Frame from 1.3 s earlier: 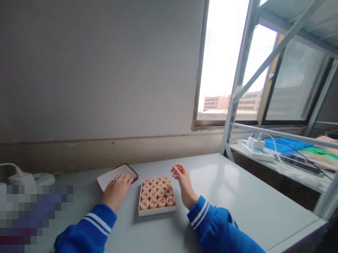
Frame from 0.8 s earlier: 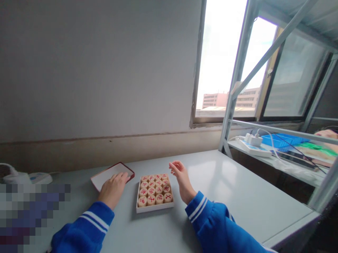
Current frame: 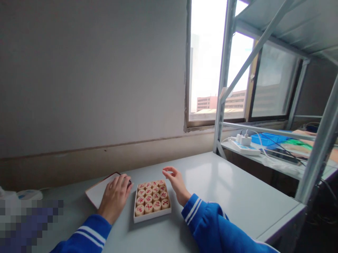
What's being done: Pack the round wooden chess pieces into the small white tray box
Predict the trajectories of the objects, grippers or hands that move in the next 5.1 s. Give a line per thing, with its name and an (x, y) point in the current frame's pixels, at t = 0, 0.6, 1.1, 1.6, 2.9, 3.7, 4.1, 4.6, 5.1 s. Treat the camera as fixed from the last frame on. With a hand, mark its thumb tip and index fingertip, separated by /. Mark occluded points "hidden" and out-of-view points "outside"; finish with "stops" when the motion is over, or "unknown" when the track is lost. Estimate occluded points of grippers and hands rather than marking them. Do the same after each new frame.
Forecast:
round wooden chess piece: (161, 183) (161, 183) (161, 183) (161, 184) (162, 183) (174, 177) stops
round wooden chess piece: (162, 188) (162, 188) (162, 188) (162, 188) (162, 188) (162, 188) (162, 188) (163, 187) (176, 184)
left hand: (131, 185)/(131, 181) (135, 186)/(135, 183) (137, 187)/(137, 183) (137, 189)/(139, 184) (138, 191)/(139, 184) stops
right hand: (163, 171)/(163, 172) (164, 172)/(163, 171) (165, 171)/(163, 171) (161, 181)/(157, 181) (160, 184)/(159, 182) (172, 173)/(171, 171) (160, 187)/(159, 185) (162, 191)/(163, 188) (173, 182)/(176, 181)

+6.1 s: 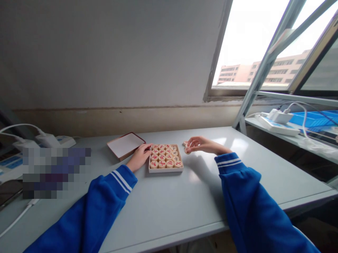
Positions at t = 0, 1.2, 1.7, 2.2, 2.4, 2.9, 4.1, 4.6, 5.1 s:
round wooden chess piece: (188, 150) hidden hidden hidden hidden hidden (212, 149) stops
round wooden chess piece: (178, 163) (187, 154) (216, 153) stops
round wooden chess piece: (168, 147) (168, 147) (168, 147) (168, 147) (168, 147) (168, 147) (168, 147) (184, 141) (197, 141)
right hand: (187, 151)/(188, 149) (186, 157)/(188, 152) (185, 145)/(187, 137) (190, 143)/(184, 139) (202, 141)/(197, 137) (190, 141)/(185, 137) (175, 148)/(171, 140) (184, 141)/(185, 141) (199, 140)/(193, 140)

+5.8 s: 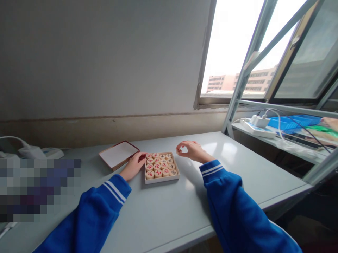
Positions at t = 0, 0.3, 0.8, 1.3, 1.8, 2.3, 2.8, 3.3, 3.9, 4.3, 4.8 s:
round wooden chess piece: (179, 150) (185, 150) (195, 150) hidden hidden hidden hidden hidden hidden hidden hidden
round wooden chess piece: (164, 165) (164, 165) (163, 165) (171, 157) (183, 156) (195, 155) hidden hidden hidden hidden hidden
round wooden chess piece: (166, 171) (166, 171) (166, 171) (166, 171) (166, 171) (165, 172) (196, 153) hidden hidden hidden hidden
round wooden chess piece: (156, 155) (156, 155) (156, 155) (156, 155) (156, 155) (156, 155) (156, 155) (156, 155) (156, 155) (155, 157) (190, 148)
right hand: (179, 152)/(177, 150) (188, 152)/(182, 146) (167, 168)/(162, 164) (172, 160)/(170, 157) (179, 165)/(172, 160) (167, 174)/(164, 171) (197, 155)/(194, 152) (193, 155)/(190, 150) (173, 153)/(165, 144) (159, 158)/(154, 155) (190, 146)/(189, 143)

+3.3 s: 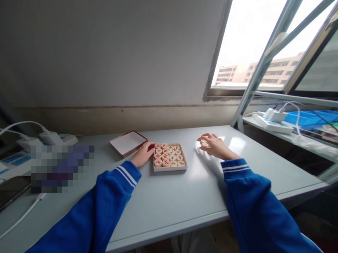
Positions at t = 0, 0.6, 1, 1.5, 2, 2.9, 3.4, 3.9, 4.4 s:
round wooden chess piece: (164, 146) (164, 146) (163, 147) (197, 140) (197, 140) hidden hidden hidden hidden
right hand: (201, 147)/(197, 142) (180, 145)/(173, 136) (167, 149)/(162, 146) (198, 138)/(197, 135) (167, 154)/(163, 149) (166, 162)/(161, 160) (171, 158)/(169, 153) (191, 150)/(185, 145) (168, 170)/(166, 164)

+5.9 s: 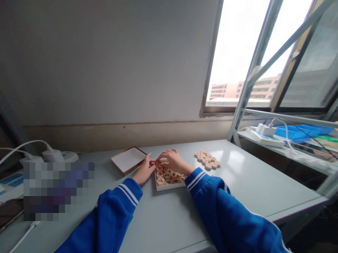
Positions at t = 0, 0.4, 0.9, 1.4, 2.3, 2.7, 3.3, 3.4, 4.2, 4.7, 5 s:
round wooden chess piece: (158, 163) (188, 153) (193, 156) hidden hidden hidden hidden hidden hidden hidden hidden
round wooden chess piece: (159, 169) (159, 169) (158, 169) (181, 157) (193, 154) stops
round wooden chess piece: (160, 174) (160, 174) (160, 174) (160, 174) (162, 173) (197, 158) hidden hidden hidden hidden hidden
round wooden chess piece: (161, 181) (161, 181) (161, 181) (161, 181) (161, 181) (161, 181) (161, 180) (161, 181) (163, 178) (166, 170) (197, 163)
left hand: (155, 164)/(153, 154) (155, 165)/(157, 159) (156, 164)/(158, 159) stops
right hand: (160, 164)/(157, 161) (187, 155)/(188, 154) (162, 171)/(157, 167) (182, 160)/(180, 158) (166, 175)/(161, 171) (198, 161)/(195, 156) (163, 187)/(160, 183) (163, 188)/(159, 182) (163, 187)/(161, 178) (167, 174)/(164, 172) (197, 164)/(195, 164)

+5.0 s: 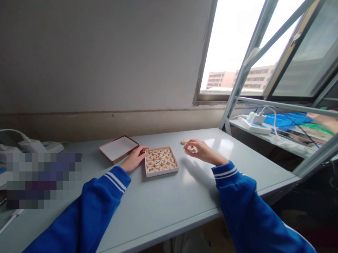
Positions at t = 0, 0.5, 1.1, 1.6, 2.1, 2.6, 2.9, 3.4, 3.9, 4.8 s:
right hand: (187, 151)/(185, 152) (179, 143)/(177, 137) (204, 153)/(203, 132) (206, 153)/(206, 139) (209, 152)/(208, 139) (202, 155)/(202, 139) (202, 150)/(203, 138) (204, 134)/(203, 130) (167, 151)/(165, 150) (167, 150)/(167, 150)

